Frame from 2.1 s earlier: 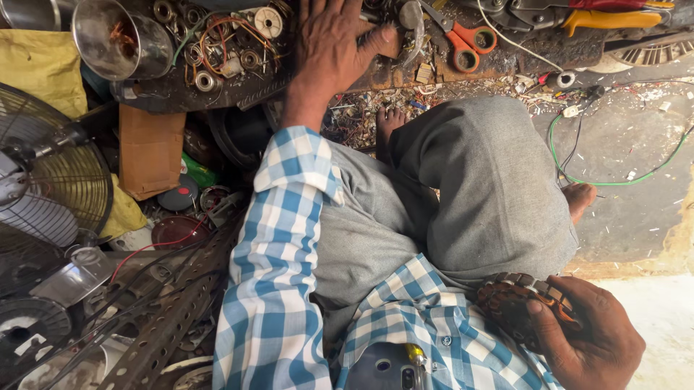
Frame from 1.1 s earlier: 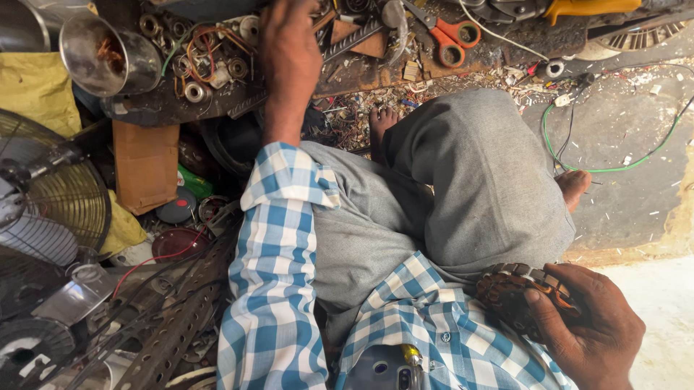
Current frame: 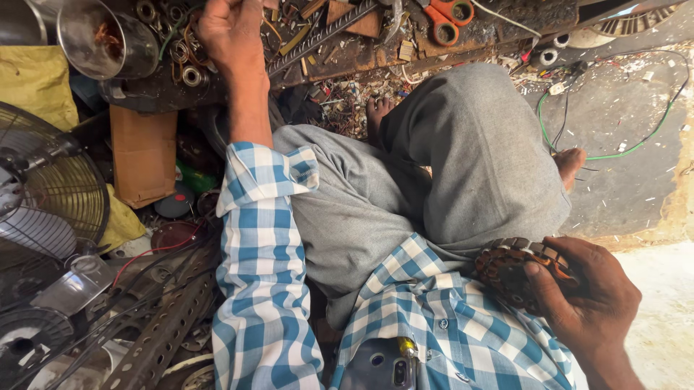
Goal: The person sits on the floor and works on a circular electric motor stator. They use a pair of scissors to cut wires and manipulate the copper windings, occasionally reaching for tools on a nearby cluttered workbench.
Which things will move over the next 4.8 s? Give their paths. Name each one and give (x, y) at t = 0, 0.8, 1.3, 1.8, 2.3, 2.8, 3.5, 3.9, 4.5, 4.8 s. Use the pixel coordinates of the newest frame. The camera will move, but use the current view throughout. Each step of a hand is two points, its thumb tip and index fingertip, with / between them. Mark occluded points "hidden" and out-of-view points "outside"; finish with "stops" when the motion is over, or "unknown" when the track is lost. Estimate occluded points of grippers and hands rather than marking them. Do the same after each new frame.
copper-wound motor stator: (524, 274) (528, 271) (529, 273) (530, 260) stops
orange-handled scissors: (437, 11) (437, 11) (437, 11) (437, 11) hidden hidden (491, 224) (455, 237) (462, 238) (461, 245)
small white insulation piece: hidden hidden hidden hidden hidden outside (414, 170) (442, 210) (446, 211) (448, 213)
left hand: outside (289, 2)/(289, 7) outside outside outside outside (401, 174)/(401, 158) (430, 212)/(400, 169) (435, 213)/(403, 170) (435, 214)/(404, 170)
right hand: (535, 263)/(551, 242) (537, 263)/(556, 239) (547, 275)/(566, 239) (579, 130)/(587, 114) (440, 5)/(440, 2) (452, 9)/outside (502, 261)/(488, 203) (455, 276)/(452, 220) (464, 277)/(456, 228) (461, 283)/(458, 228)

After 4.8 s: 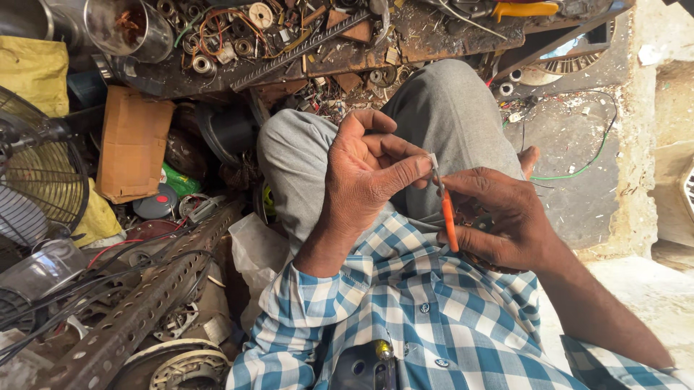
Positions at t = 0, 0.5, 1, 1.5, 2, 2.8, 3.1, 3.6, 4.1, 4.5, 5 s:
copper-wound motor stator: (485, 222) (485, 222) (485, 222) (485, 222) (485, 222) (485, 222) (528, 244) (523, 256) (521, 262) (515, 258) (511, 255)
orange-handled scissors: (446, 206) (474, 255) (473, 283) (536, 299) (536, 299) (536, 299) (536, 299) (536, 299) hidden hidden hidden
small white insulation piece: (433, 160) (426, 169) (522, 239) (547, 251) (542, 240) hidden hidden (566, 206) (574, 213) (579, 211) (582, 209)
left hand: (421, 159)/(392, 125) (420, 175)/(412, 144) (511, 235)/(518, 229) (535, 249)/(546, 241) (544, 243)/(543, 226) (537, 235)/(539, 210) (529, 213)/(539, 204) (550, 214)/(566, 200) (561, 220)/(576, 212) (577, 222)/(577, 214) (586, 226)/(583, 214)
right hand: (447, 238)/(442, 182) (486, 283)/(476, 248) (511, 321)/(486, 294) (546, 263)/(554, 246) (536, 264)/(541, 253) (555, 255)/(560, 236) (579, 251)/(616, 224) (555, 250)/(564, 218) (567, 245)/(568, 223) (560, 243)/(568, 225) (560, 242)/(566, 225)

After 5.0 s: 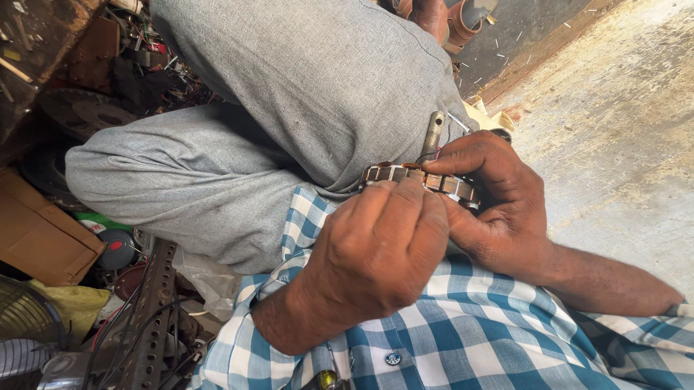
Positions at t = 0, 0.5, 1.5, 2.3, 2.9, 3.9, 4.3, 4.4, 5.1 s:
copper-wound motor stator: (423, 181) (420, 184) (424, 198) (418, 231) (416, 220) (405, 227) (404, 228) (404, 226) (401, 197)
small white insulation piece: (423, 190) (423, 192) (424, 209) hidden hidden hidden hidden hidden hidden
left hand: (435, 212)/(426, 196) (438, 210)/(428, 196) (418, 220)/(415, 180) (398, 251)/(388, 224) (394, 238)/(386, 217) (375, 246)/(374, 225) (382, 248)/(384, 228) (380, 240)/(384, 220) (356, 205)/(359, 201)
right hand: (435, 204)/(437, 173) (438, 207)/(437, 175) (434, 217)/(438, 184) (419, 247)/(428, 205) (409, 242)/(412, 212) (402, 249)/(410, 205) (394, 248)/(402, 205) (394, 243)/(400, 203) (414, 234)/(432, 183)

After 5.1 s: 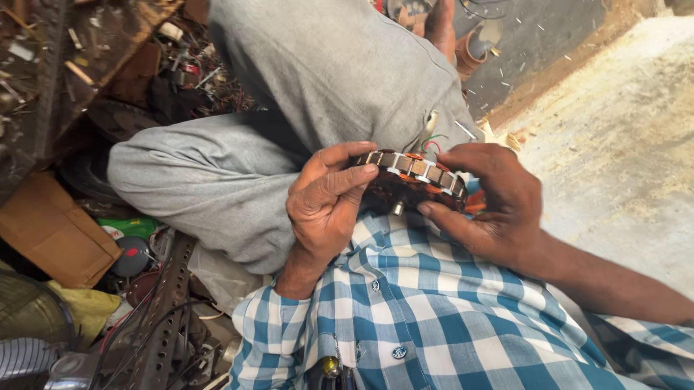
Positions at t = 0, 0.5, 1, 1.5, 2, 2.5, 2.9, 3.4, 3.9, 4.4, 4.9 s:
copper-wound motor stator: (411, 177) (415, 181) (416, 178) (358, 182) stops
orange-handled scissors: (475, 199) (475, 199) (475, 199) (475, 199) (478, 186) (485, 191) hidden hidden hidden hidden hidden
claw hammer with metal handle: (51, 60) (51, 60) (51, 60) (51, 60) (51, 60) (53, 28) (56, 2) (45, 220) (138, 196) (103, 168) (107, 178)
left hand: (371, 179)/(374, 170) (385, 194)/(408, 187) (395, 188)/(417, 186) (244, 185)/(239, 173) (52, 102)/(39, 90) unknown
right hand: (423, 207)/(440, 155) (409, 214)/(420, 154) (437, 203)/(435, 170) (468, 185)/(476, 163) (503, 189)/(483, 170) (486, 193)/(476, 170) (479, 193)/(470, 168) (480, 189)/(464, 163) (442, 167)/(419, 143) (447, 165)/(426, 140) (449, 168)/(431, 142)

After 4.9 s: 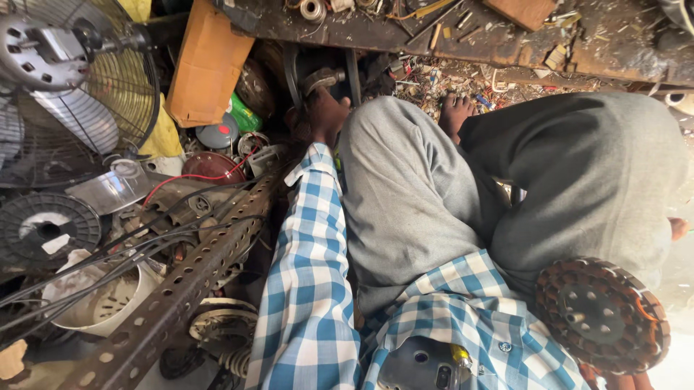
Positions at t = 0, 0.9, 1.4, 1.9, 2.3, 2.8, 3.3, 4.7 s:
copper-wound motor stator: (602, 314) (602, 314) (602, 314) (602, 314) (602, 314) (602, 314) (602, 314) (657, 323)
orange-handled scissors: hidden hidden (576, 366) outside outside (601, 382) (597, 366) (630, 375)
small white insulation piece: hidden hidden hidden hidden hidden (633, 324) (635, 336) outside
left hand: (352, 88)/(322, 69) (343, 97)/(345, 100) unknown
right hand: (573, 341)/(583, 313) (583, 354)/(598, 328) (569, 367)/(588, 348) (567, 377)/(586, 357) outside outside/(616, 352) (577, 389)/(609, 345) (651, 347)/outside

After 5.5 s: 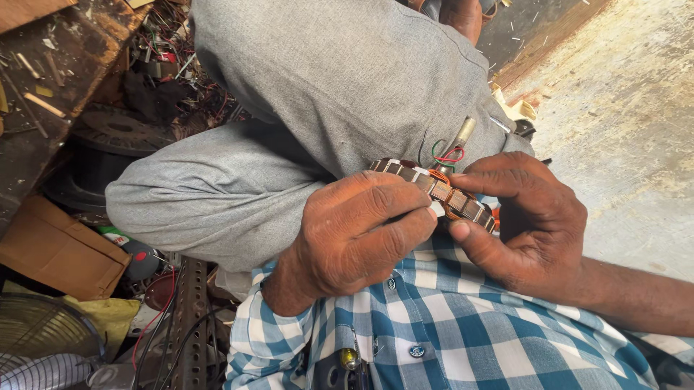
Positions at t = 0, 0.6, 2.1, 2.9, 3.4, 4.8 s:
copper-wound motor stator: (436, 191) (443, 196) (457, 202) (461, 220) (453, 252) outside
small white insulation piece: (437, 208) (446, 212) (460, 204) (455, 206) hidden hidden
left hand: (419, 221)/(430, 216) (439, 235)/(445, 215) (472, 239)/(457, 234) (447, 212)/(451, 193) (425, 233)/(435, 219) outside/(229, 290)
right hand: (457, 229)/(462, 181) (452, 226)/(462, 187) (463, 230)/(470, 187) (457, 223)/(465, 193) (469, 251)/(481, 197) (471, 182)/(463, 158)

